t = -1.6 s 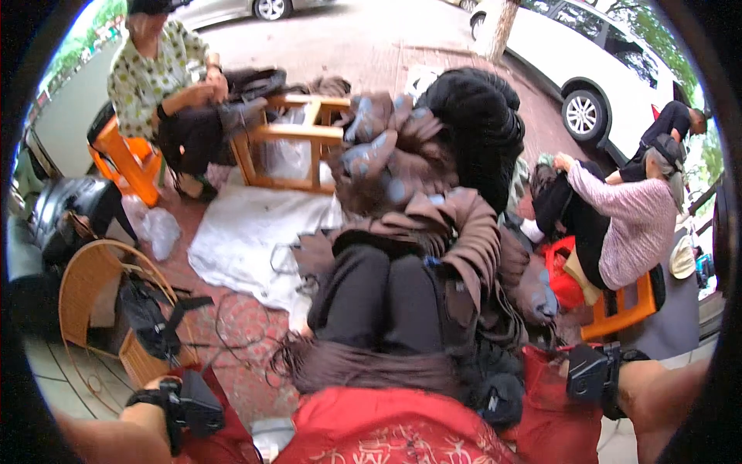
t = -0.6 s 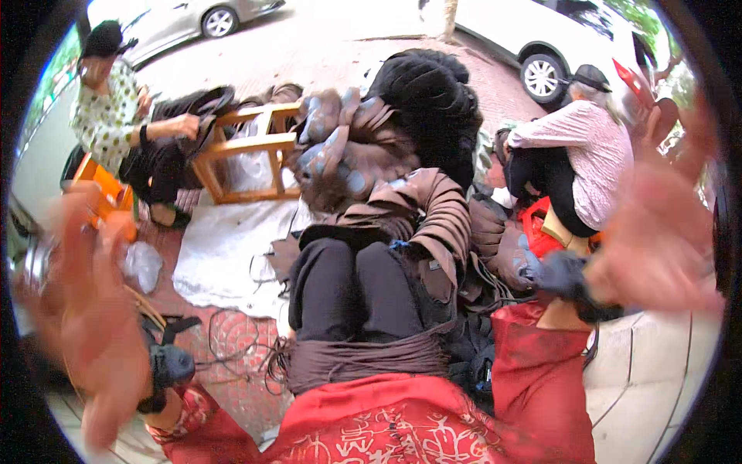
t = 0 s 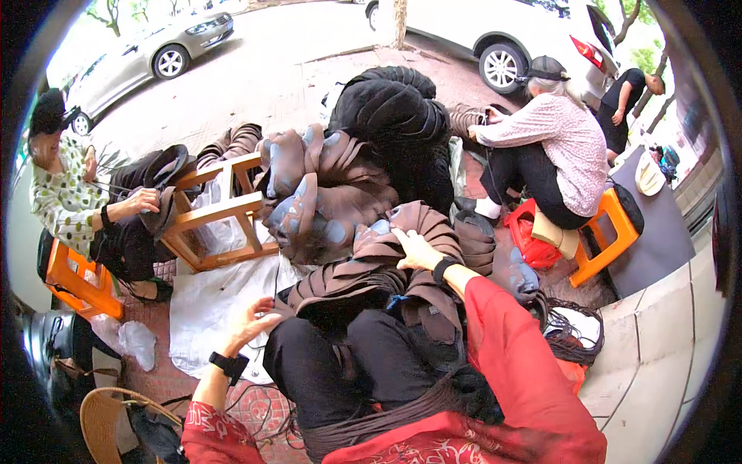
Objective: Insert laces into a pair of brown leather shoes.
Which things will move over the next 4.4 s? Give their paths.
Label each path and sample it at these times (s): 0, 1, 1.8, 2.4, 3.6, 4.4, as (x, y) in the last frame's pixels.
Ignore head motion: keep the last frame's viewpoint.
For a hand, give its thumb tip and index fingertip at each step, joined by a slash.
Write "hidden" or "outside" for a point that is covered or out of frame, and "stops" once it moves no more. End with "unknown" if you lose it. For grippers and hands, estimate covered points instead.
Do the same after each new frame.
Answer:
brown and grey shoe upper: hidden hidden (362, 330) (345, 309) (348, 321) (361, 327)
bundle of nested brown shoe uppers: (383, 264) (398, 214) (373, 260) (375, 248) (371, 228) (358, 224)
left hand: (276, 319)/(271, 300) (324, 291)/(332, 283) (333, 398)/(330, 378) (375, 409)/(360, 387) (329, 269)/(328, 256) (339, 285)/(341, 268)
right hand: (398, 267)/(392, 230) (428, 176)/(425, 167) (411, 268)/(406, 259) (387, 327)/(379, 319) (387, 273)/(393, 247) (363, 263)/(361, 238)

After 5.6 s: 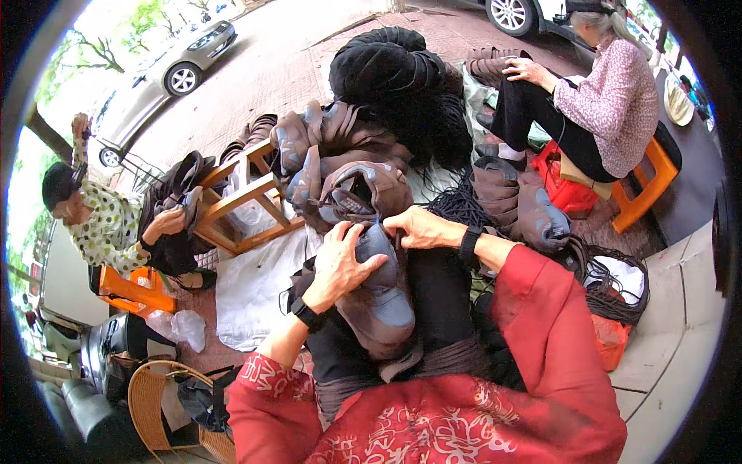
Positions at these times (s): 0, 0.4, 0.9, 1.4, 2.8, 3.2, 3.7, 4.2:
brown and grey shoe upper: (378, 290) (373, 316) (376, 297) (366, 308) (376, 317) (384, 309) (366, 310) (366, 306)
left hand: (381, 261)/(363, 225) (368, 308)/(347, 269) (336, 248)/(347, 244) (323, 244)/(328, 239) (367, 278)/(339, 252) (377, 265)/(346, 242) (336, 244)/(342, 241) (296, 317)/(305, 316)
right hand: (402, 242)/(391, 237) (395, 290)/(386, 285) (377, 256)/(393, 244) (348, 259)/(375, 254) (370, 254)/(383, 258) (386, 253)/(397, 255) (385, 266)/(385, 255) (433, 373)/(436, 364)

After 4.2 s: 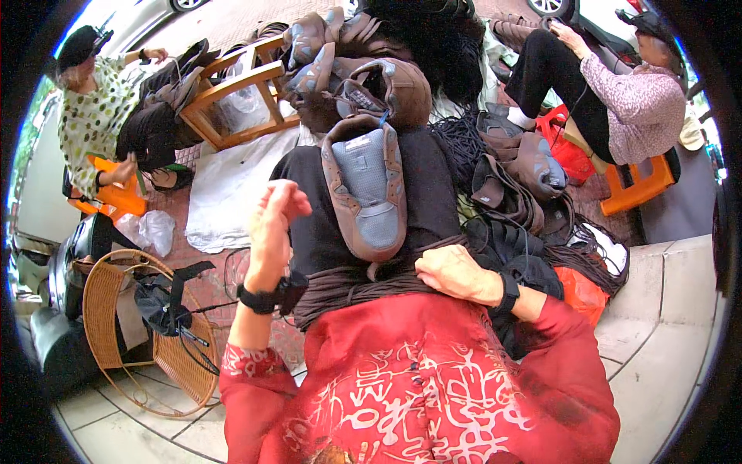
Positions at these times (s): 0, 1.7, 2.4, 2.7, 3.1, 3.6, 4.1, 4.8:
dark brown shoelace: hidden (441, 225) (457, 236) (405, 219) (400, 249) (392, 194) (376, 208) (377, 209)
left hand: (285, 184)/(296, 185) (383, 258)/(384, 265) (356, 271)/(358, 278) (417, 235)/(407, 235) (393, 251)/(391, 255) (340, 188)/(334, 185) (358, 207)/(350, 213) (367, 213)/(358, 221)
right hand: (423, 280)/(427, 270) (488, 199)/(485, 199) (543, 182)/(551, 188) (405, 230)/(399, 202) (409, 252)/(399, 239) (415, 193)/(411, 190) (395, 207)/(396, 202) (390, 203)/(391, 203)

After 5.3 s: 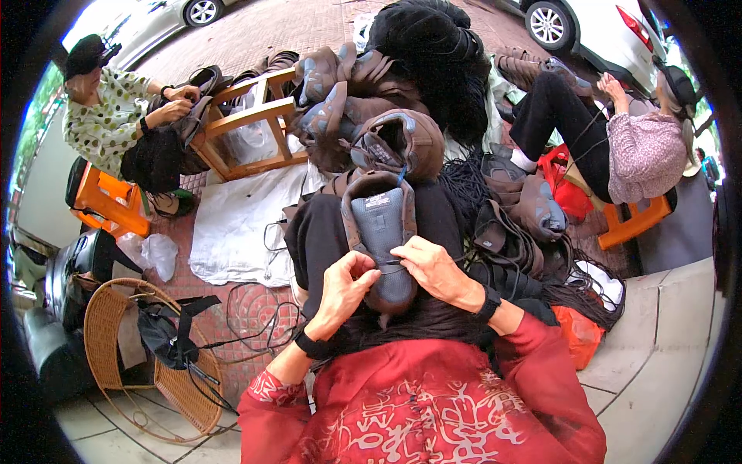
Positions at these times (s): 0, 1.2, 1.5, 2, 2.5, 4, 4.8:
dark brown shoelace: (388, 264) (371, 268) (296, 275) (381, 261) (432, 259) (417, 270) (414, 270)
left hand: (378, 271)/(373, 270) (357, 269)/(352, 267) (204, 286)/(201, 284) (350, 264)/(334, 275) (193, 344)/(195, 350) (151, 240)/(149, 244) (149, 141)/(157, 143)
right hand: (404, 261)/(397, 254) (396, 266)/(393, 258) (398, 258)/(404, 254) (406, 261)/(408, 259) (559, 258)/(557, 262) (563, 292)/(562, 292) (582, 271)/(584, 267)

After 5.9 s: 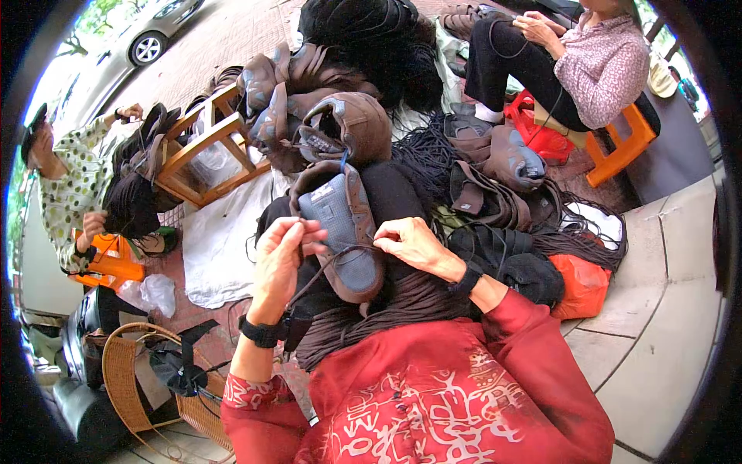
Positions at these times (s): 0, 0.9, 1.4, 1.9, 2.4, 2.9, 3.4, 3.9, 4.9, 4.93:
dark brown shoelace: (348, 249) (361, 237) (375, 230) (345, 243) (343, 263) (342, 257) (332, 246) (326, 246) (358, 221) (357, 220)
left hand: (298, 223)/(307, 223) (353, 226)/(355, 231) (370, 230)/(369, 228) (311, 223)/(314, 219) (337, 262)/(340, 266) (335, 256)/(331, 261) (334, 264)/(323, 236) (332, 261)/(316, 245) (359, 243)/(356, 239) (356, 242)/(353, 238)
right hand: (377, 243)/(378, 241) (378, 239)/(378, 239) (384, 236)/(390, 244) (370, 229)/(371, 217) (351, 246)/(343, 239) (347, 247)/(340, 243) (342, 244)/(337, 243) (336, 244)/(335, 243) (371, 234)/(357, 206) (370, 233)/(358, 209)

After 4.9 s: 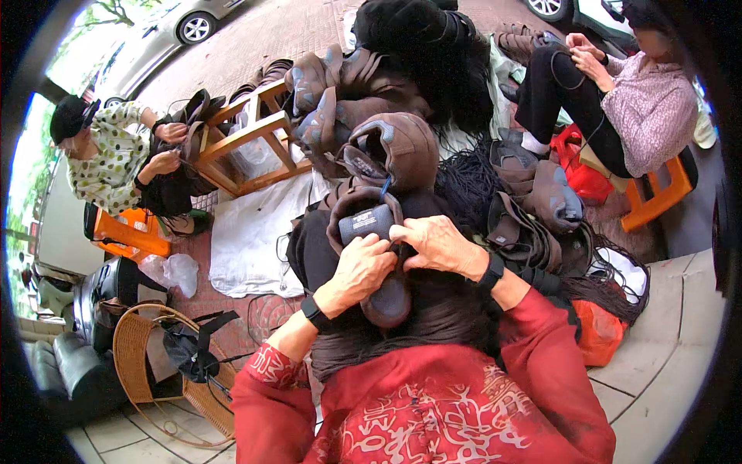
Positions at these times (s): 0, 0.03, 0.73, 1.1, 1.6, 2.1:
dark brown shoelace: (395, 248) (395, 247) (413, 252) (352, 246) (343, 242) (342, 246)
left hand: (393, 270)/(391, 266) (390, 268)/(387, 264) (357, 255)/(365, 239) (348, 237)/(348, 226) (337, 235)/(342, 227) (336, 238)/(340, 235)
right hand: (405, 262)/(396, 235) (405, 262)/(397, 237) (365, 356)/(362, 347) (358, 237)/(358, 240) (350, 240)/(351, 243) (350, 244)/(349, 249)

